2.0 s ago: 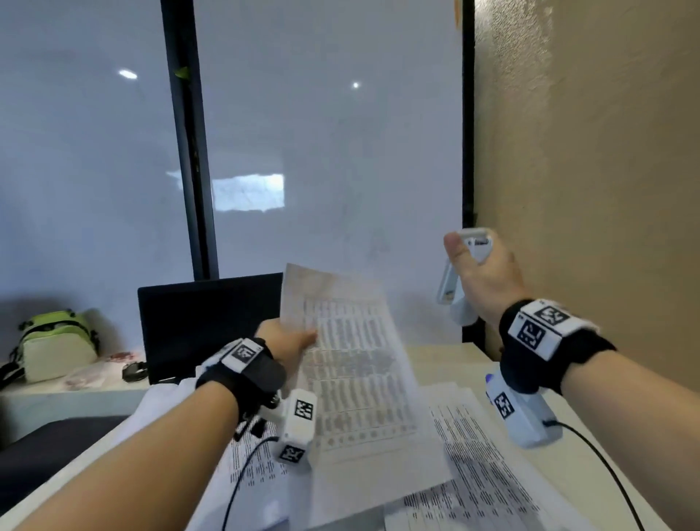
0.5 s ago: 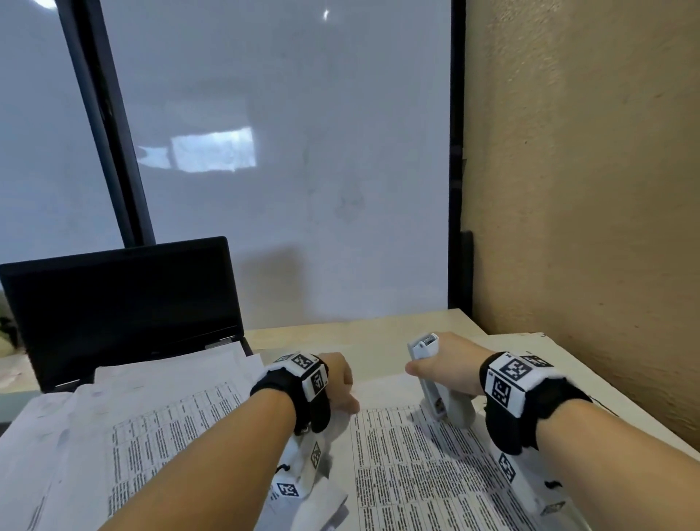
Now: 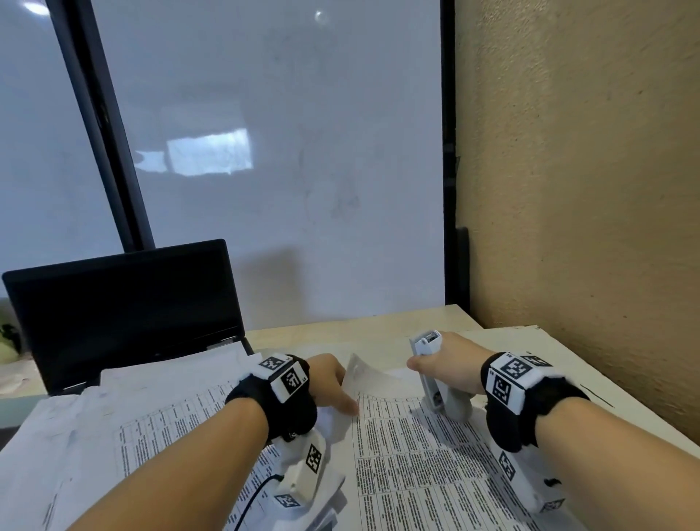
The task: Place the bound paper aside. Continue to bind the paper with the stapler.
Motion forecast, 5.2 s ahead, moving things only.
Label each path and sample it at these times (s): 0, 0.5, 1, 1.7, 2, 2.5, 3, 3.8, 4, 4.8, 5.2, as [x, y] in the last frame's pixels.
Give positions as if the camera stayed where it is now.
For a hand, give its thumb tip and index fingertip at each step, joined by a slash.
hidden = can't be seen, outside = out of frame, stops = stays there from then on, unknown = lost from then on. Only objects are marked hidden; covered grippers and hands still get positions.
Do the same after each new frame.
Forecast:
white stapler: [440, 377] [437, 379] [436, 375] [499, 338] [508, 234] [518, 304] [502, 279] [513, 294] [517, 291] [513, 292] [519, 259]
set of printed sheets: [427, 460] [425, 462] [423, 458] [410, 427] [391, 305] [420, 358] [416, 341] [433, 357] [435, 366] [422, 370] [415, 378]
left hand: [356, 413]/[349, 405] [355, 422]/[351, 407] [353, 404]/[351, 374] [348, 330]/[340, 339] [321, 212]/[308, 200] [371, 263]/[331, 254] [370, 253]/[348, 236] [363, 246]/[348, 237] [358, 247]/[350, 247] [354, 255]/[336, 244] [361, 256]/[344, 259]
right hand: [409, 360]/[427, 365] [409, 363]/[424, 367] [407, 359]/[423, 365] [468, 331]/[466, 316] [462, 232]/[465, 212] [468, 301]/[470, 275] [447, 279]/[449, 255] [460, 289]/[462, 262] [462, 283]/[468, 261] [459, 282]/[470, 269] [462, 228]/[477, 208]

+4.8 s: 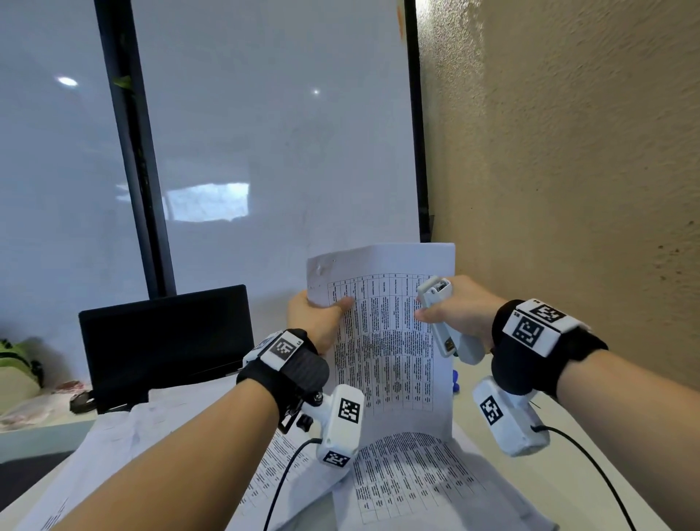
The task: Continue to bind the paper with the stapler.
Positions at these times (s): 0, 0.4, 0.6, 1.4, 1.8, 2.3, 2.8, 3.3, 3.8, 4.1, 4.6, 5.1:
white stapler: [445, 319] [447, 300] [434, 209] [379, 220] [395, 223] [402, 340] [412, 386] [407, 388] [407, 389] [405, 388] stops
set of printed sheets: [384, 343] [381, 344] [383, 346] [393, 345] [370, 355] [265, 445] [247, 437] stops
set of printed sheets: [413, 478] [413, 478] [413, 478] [413, 478] [413, 478] [413, 478] [413, 478] [413, 478] [413, 478] [380, 405] stops
left hand: [352, 298]/[341, 290] [356, 298]/[346, 300] [359, 291]/[334, 305] [380, 312]/[376, 291] [312, 308]/[308, 306] [210, 385]/[195, 371] [332, 402]/[330, 388] [323, 442]/[322, 424] [318, 415]/[322, 410] [340, 400]/[331, 394] [353, 404]/[352, 402] [346, 408]/[344, 404]
right hand: [415, 313]/[421, 306] [415, 281]/[424, 270] [396, 192]/[414, 186] [347, 172]/[360, 184] [378, 177]/[388, 186] [379, 303]/[389, 307] [383, 361]/[403, 347] [383, 370]/[391, 366] [384, 370]/[390, 367] [384, 371]/[393, 374] stops

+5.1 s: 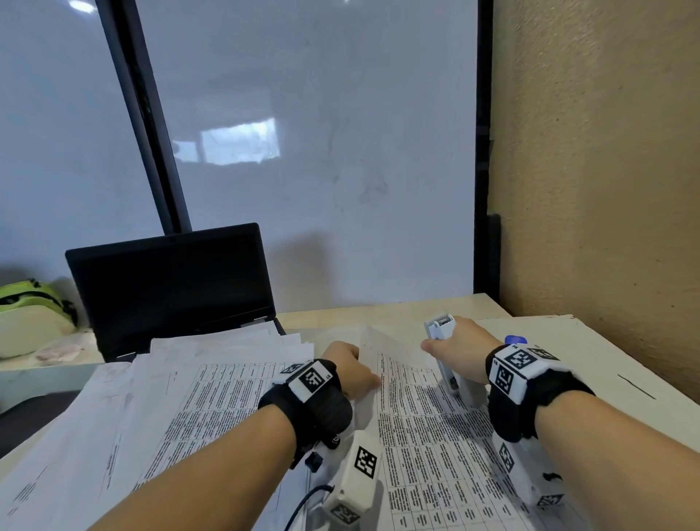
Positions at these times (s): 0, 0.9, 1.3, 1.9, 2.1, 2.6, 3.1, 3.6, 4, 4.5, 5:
white stapler: [452, 359] [452, 361] [452, 362] [451, 360] [451, 360] [453, 360] [497, 352] [535, 241] [554, 241] [542, 312] [542, 75]
set of printed sheets: [435, 429] [446, 430] [450, 432] [449, 432] [447, 432] [452, 436] [449, 427] [453, 336] [462, 333] [442, 325] [439, 323]
left hand: [376, 379]/[374, 373] [375, 369]/[360, 365] [375, 378]/[380, 366] [364, 368]/[373, 361] [368, 376]/[367, 378] [372, 348]/[375, 371] [376, 352]/[379, 342] [362, 228]/[296, 199] [352, 219]/[321, 183] [378, 261]/[321, 246] [380, 279]/[370, 249]
right hand: [423, 340]/[436, 341] [425, 341]/[440, 347] [424, 340]/[439, 345] [425, 340]/[438, 346] [424, 340]/[438, 346] [425, 340]/[440, 347] [465, 323]/[474, 331] [477, 217]/[477, 219] [487, 211]/[497, 213] [483, 284]/[493, 286] outside/[516, 6]

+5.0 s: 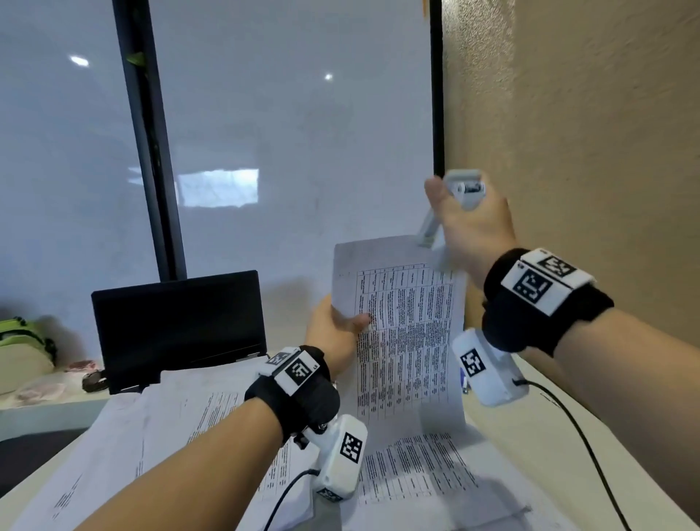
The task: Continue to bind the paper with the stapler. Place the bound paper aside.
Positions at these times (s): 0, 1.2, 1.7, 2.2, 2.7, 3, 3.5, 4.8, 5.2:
white stapler: [451, 214] [401, 264] [410, 363] [423, 383] [443, 381] [451, 396] [444, 394] stops
set of printed sheets: [402, 339] [328, 376] [276, 435] [241, 430] stops
set of printed sheets: [421, 471] [421, 471] [421, 471] [421, 471] [416, 399] [431, 420] [434, 416] [441, 408] [446, 405]
left hand: [365, 317]/[358, 296] [281, 339]/[264, 330] [245, 367]/[246, 355] [346, 398]/[334, 401] [372, 419]/[365, 417] [372, 434]/[359, 429] [353, 408]/[350, 398] [361, 401]/[347, 405] [361, 402]/[357, 383]
right hand: [426, 170]/[437, 179] [386, 211]/[396, 232] [385, 326]/[395, 332] [401, 352]/[413, 355] [418, 347]/[425, 353] [421, 359]/[431, 365] [420, 368]/[438, 378] stops

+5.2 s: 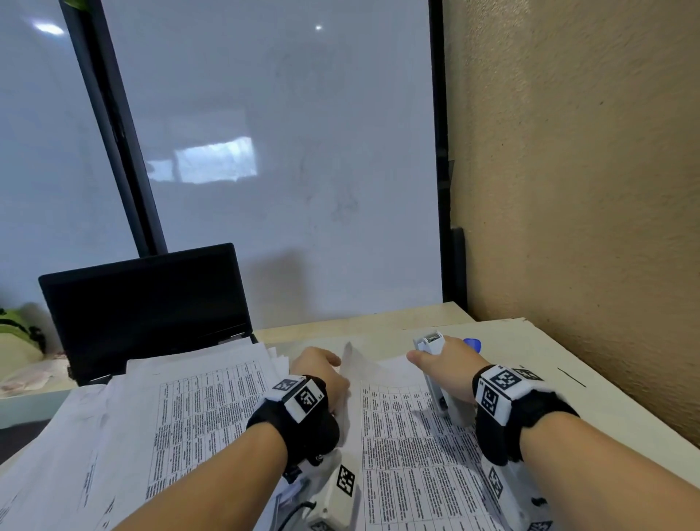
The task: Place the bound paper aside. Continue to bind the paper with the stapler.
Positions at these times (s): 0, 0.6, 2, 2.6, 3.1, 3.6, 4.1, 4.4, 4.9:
white stapler: [442, 377] [441, 377] [441, 377] [444, 377] [494, 337] [479, 317] [494, 319] [496, 282] [337, 109]
set of printed sheets: [418, 451] [417, 452] [416, 452] [423, 451] [399, 382] [393, 329] [398, 334] [396, 334] [397, 354]
left hand: [347, 389]/[344, 367] [342, 383]/[345, 378] [339, 383]/[347, 376] [372, 370]/[367, 389] [340, 313]/[335, 334] [346, 268]/[297, 252] [337, 272]/[320, 264] [322, 283]/[320, 259] [345, 278]/[341, 256]
right hand: [412, 352]/[433, 365] [412, 353]/[431, 365] [412, 353]/[431, 365] [412, 349]/[433, 365] [454, 303]/[462, 316] [421, 270]/[436, 278] [434, 280]/[445, 281] [432, 267]/[454, 266] outside/[318, 11]

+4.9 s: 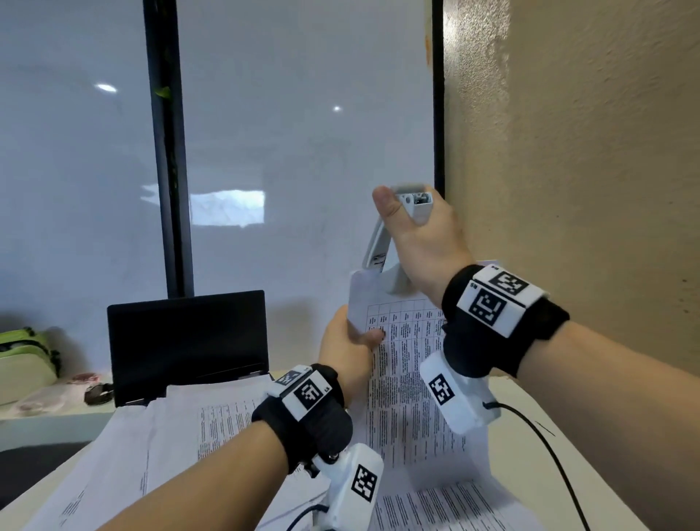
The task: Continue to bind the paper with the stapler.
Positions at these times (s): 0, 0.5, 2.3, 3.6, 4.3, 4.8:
white stapler: [396, 238] [381, 238] [422, 412] [414, 406] [423, 409] [473, 359]
set of printed sheets: [413, 383] [421, 386] [234, 454] stops
set of printed sheets: [437, 508] [437, 508] [437, 508] [437, 508] [417, 447] [430, 380]
left hand: [378, 328]/[375, 313] [369, 331]/[373, 311] [343, 415]/[344, 407] [356, 407]/[353, 404] [369, 424]/[360, 425] [357, 315]/[345, 312]
right hand: [382, 182]/[390, 190] [355, 183]/[365, 196] [401, 387]/[410, 380] [394, 393]/[408, 397] [401, 389]/[418, 399] [444, 335]/[455, 341]

